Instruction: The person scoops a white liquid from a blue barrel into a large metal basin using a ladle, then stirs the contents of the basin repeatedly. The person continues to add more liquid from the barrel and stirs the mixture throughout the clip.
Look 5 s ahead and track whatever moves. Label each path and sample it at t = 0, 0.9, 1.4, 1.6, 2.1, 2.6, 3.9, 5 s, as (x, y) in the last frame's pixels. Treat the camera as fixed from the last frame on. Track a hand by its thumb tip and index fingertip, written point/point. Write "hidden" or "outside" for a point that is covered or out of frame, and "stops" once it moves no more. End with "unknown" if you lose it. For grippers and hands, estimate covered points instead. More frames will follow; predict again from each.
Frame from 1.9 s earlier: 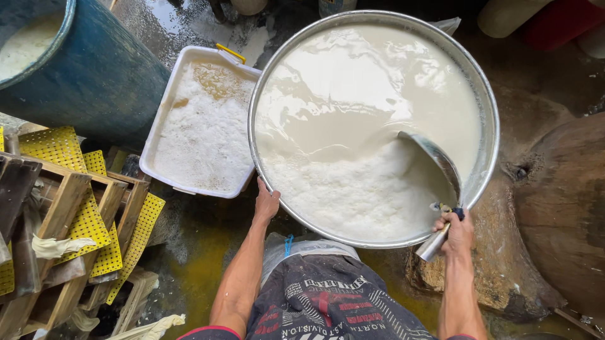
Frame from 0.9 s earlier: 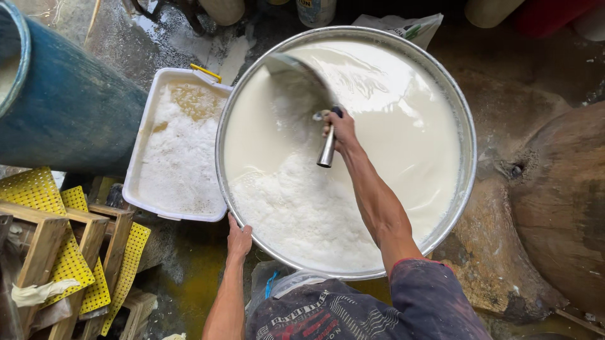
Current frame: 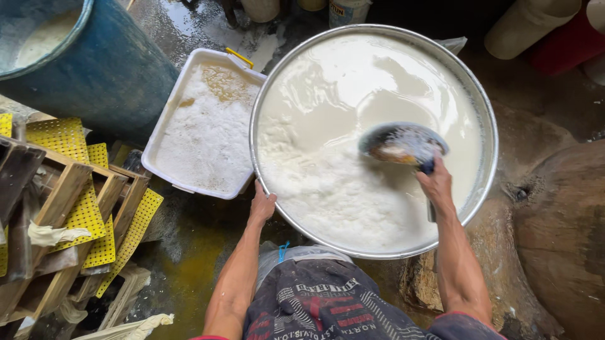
large metal ladle: (406, 146) (395, 129) (343, 70) (324, 94) (378, 128) (434, 168) (324, 86) (439, 175)
right hand: (416, 171)/(434, 147) (396, 175)/(398, 174) (359, 105)/(360, 97) (348, 111)/(351, 93) (395, 148)/(405, 123) (443, 201)/(456, 188) (349, 108)/(352, 89) (441, 218)/(466, 204)

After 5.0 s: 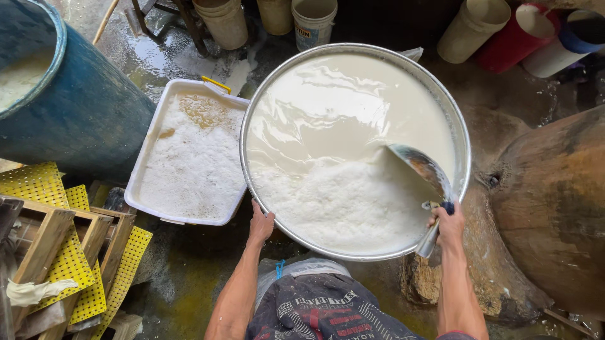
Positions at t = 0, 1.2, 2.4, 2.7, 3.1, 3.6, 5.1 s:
large metal ladle: (425, 172) (309, 89) (432, 161) (415, 152) (377, 110) (327, 71) (421, 153)
right hand: (434, 211)/(453, 195) (331, 115)/(332, 105) (442, 196)/(455, 181) (418, 193)/(421, 190) (384, 148)/(386, 149) (347, 102)/(349, 93) (423, 196)/(426, 194)

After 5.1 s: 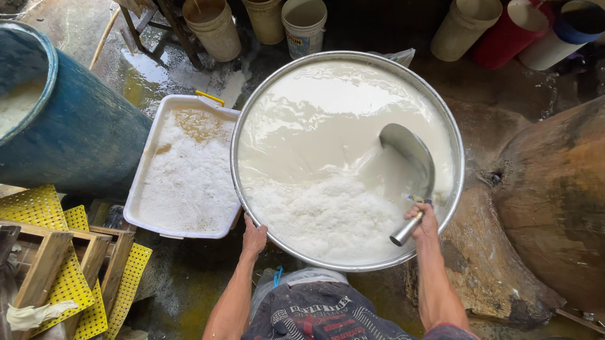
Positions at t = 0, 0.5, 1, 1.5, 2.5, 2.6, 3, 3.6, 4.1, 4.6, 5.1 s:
large metal ladle: (412, 159) (356, 107) (309, 103) (354, 142) (299, 158) (293, 145) (153, 138) outside (1, 86) (16, 130) outside
left hand: (264, 227)/(244, 212) (262, 227)/(242, 214) (262, 228)/(241, 212) (261, 228)/(241, 214) outside outside outside outside outside outside outside
right hand: (415, 202)/(419, 199) (368, 148)/(370, 148) (332, 124)/(333, 108) (370, 159)/(375, 140) (321, 228)/(331, 209) (290, 205)/(297, 196) (155, 206)/(160, 207) outside (41, 95)/(49, 89) (48, 150)/(47, 150) (20, 136)/(22, 137)

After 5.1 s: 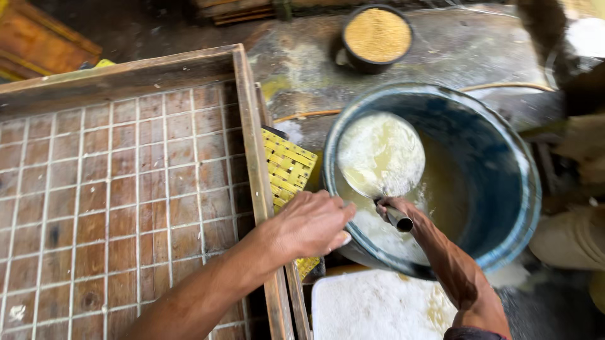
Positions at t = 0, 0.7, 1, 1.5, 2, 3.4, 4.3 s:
large metal ladle: (382, 158) (459, 338) outside outside outside outside outside
left hand: (340, 237)/(340, 216) outside outside outside outside outside outside
right hand: (378, 200)/(378, 203) outside outside outside outside outside outside

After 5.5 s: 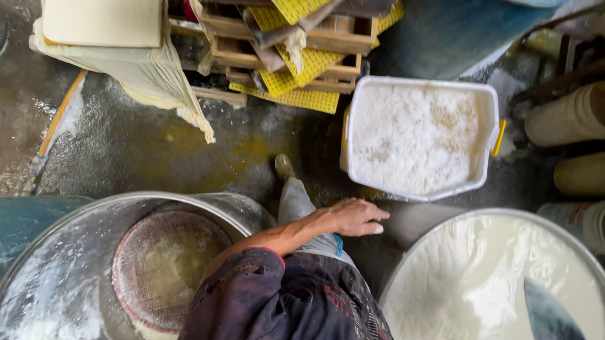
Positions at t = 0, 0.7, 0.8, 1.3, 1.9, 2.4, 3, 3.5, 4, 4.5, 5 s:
large metal ladle: (553, 314) (206, 101) (160, 90) (60, 66) (4, 18) (46, 39) (121, 77) (125, 82) (122, 80) (108, 77) (109, 73)
left hand: (379, 229)/(386, 214) (214, 116)/(207, 93) (184, 103)/(163, 79) (56, 57)/(47, 60) (3, 35)/outside (44, 56)/(43, 55) (103, 88)/(108, 85) (103, 87)/(107, 81) (101, 91)/(106, 86) (102, 91)/(102, 88) (111, 87)/(110, 85)
right hand: (479, 307)/(514, 303) (242, 100)/(240, 104) (217, 102)/(215, 108) (89, 77)/(101, 101) (170, 89)/(178, 95) (178, 72)/(194, 71) (144, 69)/(155, 68) (227, 90)/(235, 89) (197, 74)/(197, 75) (192, 53)/(193, 49) (197, 66)/(198, 56)

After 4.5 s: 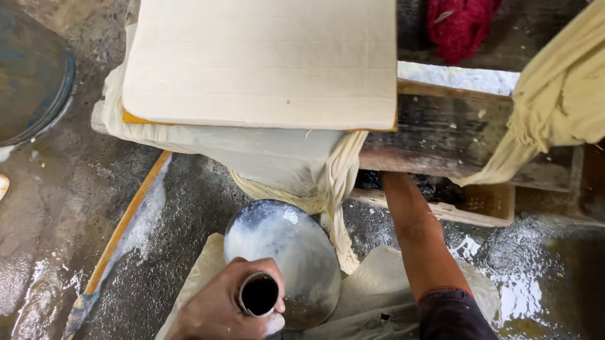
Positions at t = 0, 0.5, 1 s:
large metal ladle: (282, 263) (274, 235) (394, 266)
left hand: (273, 324)/(270, 308) (285, 289)/(279, 277) (411, 324)/(412, 309)
right hand: (370, 135)/(373, 127) (377, 158)/(380, 140) (506, 259)/(518, 243)

